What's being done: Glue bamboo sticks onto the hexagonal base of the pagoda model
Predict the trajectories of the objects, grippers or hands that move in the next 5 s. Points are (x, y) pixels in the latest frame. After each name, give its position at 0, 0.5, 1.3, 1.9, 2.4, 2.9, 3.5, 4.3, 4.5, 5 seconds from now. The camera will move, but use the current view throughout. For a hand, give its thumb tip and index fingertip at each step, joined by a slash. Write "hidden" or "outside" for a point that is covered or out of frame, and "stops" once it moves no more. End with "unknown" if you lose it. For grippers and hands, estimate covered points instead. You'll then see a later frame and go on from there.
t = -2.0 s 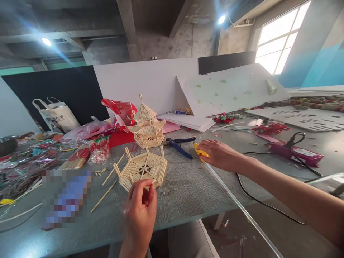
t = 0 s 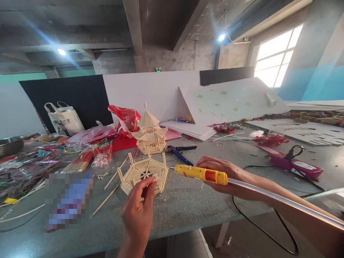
yellow hot glue gun: (203, 174) (205, 172) (203, 190) (210, 185) (206, 158) stops
short bamboo stick: (153, 180) (148, 182) (155, 183) (154, 181) (151, 182) (156, 187) (160, 189) (163, 189) stops
left hand: (153, 186)/(151, 181) (150, 184)/(147, 181) (159, 183)/(153, 179) (154, 185)/(151, 181) (152, 187)/(148, 184) (157, 189)/(155, 189) (162, 192)/(159, 193) (163, 190)/(160, 194) stops
right hand: (207, 179)/(198, 174) (209, 177)/(202, 173) (206, 195)/(197, 189) (212, 186)/(203, 180) (215, 160)/(212, 162) unknown

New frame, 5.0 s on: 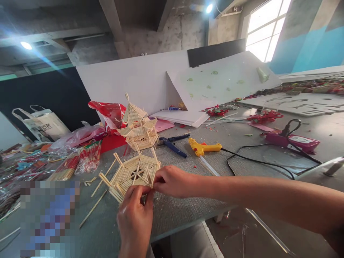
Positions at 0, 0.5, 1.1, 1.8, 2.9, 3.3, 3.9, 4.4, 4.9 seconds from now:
left hand: (150, 190)/(149, 194) (150, 192)/(151, 196) (147, 193)/(151, 194) (144, 194)/(140, 179) (143, 193)/(143, 178) (145, 193)/(144, 177) (145, 193)/(144, 178) (143, 194)/(142, 180) (144, 190)/(142, 180)
right hand: (158, 187)/(160, 192) (153, 189)/(157, 188) (151, 189)/(155, 188) (151, 186)/(156, 185) (150, 186)/(156, 186) (151, 186)/(154, 187) (148, 186)/(152, 187) (151, 186)/(154, 188) (151, 187)/(153, 189)

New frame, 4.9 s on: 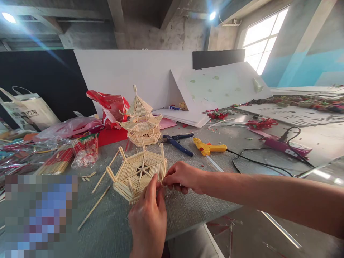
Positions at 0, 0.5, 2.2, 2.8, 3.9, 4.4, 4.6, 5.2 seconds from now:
short bamboo stick: (159, 186) (159, 185) (148, 192) stops
right hand: (165, 185)/(168, 187) (164, 183)/(166, 186) (177, 194)/(180, 197) (178, 187)/(182, 191) (171, 181)/(177, 185) (162, 182)/(169, 186) (159, 186)/(168, 188) (160, 185)/(169, 184)

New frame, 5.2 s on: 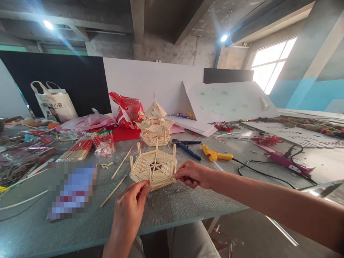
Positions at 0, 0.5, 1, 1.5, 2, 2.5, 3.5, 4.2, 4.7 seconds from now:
right hand: (175, 178)/(183, 178) (177, 178)/(184, 178) (176, 176)/(182, 179) (174, 176)/(181, 178) (173, 176)/(181, 178) (175, 177)/(181, 178) (175, 176)/(180, 178) (175, 178)/(182, 179) (183, 176)/(187, 178)

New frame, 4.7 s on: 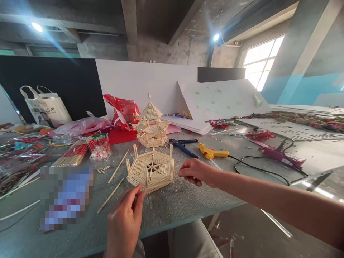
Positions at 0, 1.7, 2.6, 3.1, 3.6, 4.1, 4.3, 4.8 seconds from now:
yellow hot glue gun: (210, 153) hidden (219, 176) (211, 185) (207, 186) (204, 187) stops
left hand: (143, 195)/(142, 189) (172, 184)/(174, 181) (169, 180)/(171, 182) (169, 178)/(171, 180) stops

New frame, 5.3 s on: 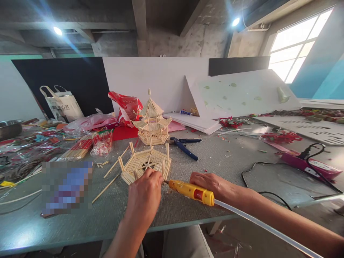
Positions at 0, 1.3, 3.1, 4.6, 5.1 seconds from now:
yellow hot glue gun: (193, 192) (194, 193) (205, 182) (212, 160) (207, 158)
left hand: (159, 177)/(162, 179) (158, 180)/(163, 182) (155, 185)/(164, 180) unknown
right hand: (196, 196)/(196, 195) (196, 196)/(197, 196) (204, 186)/(204, 184) (221, 166)/(215, 160) (182, 181)/(171, 177)

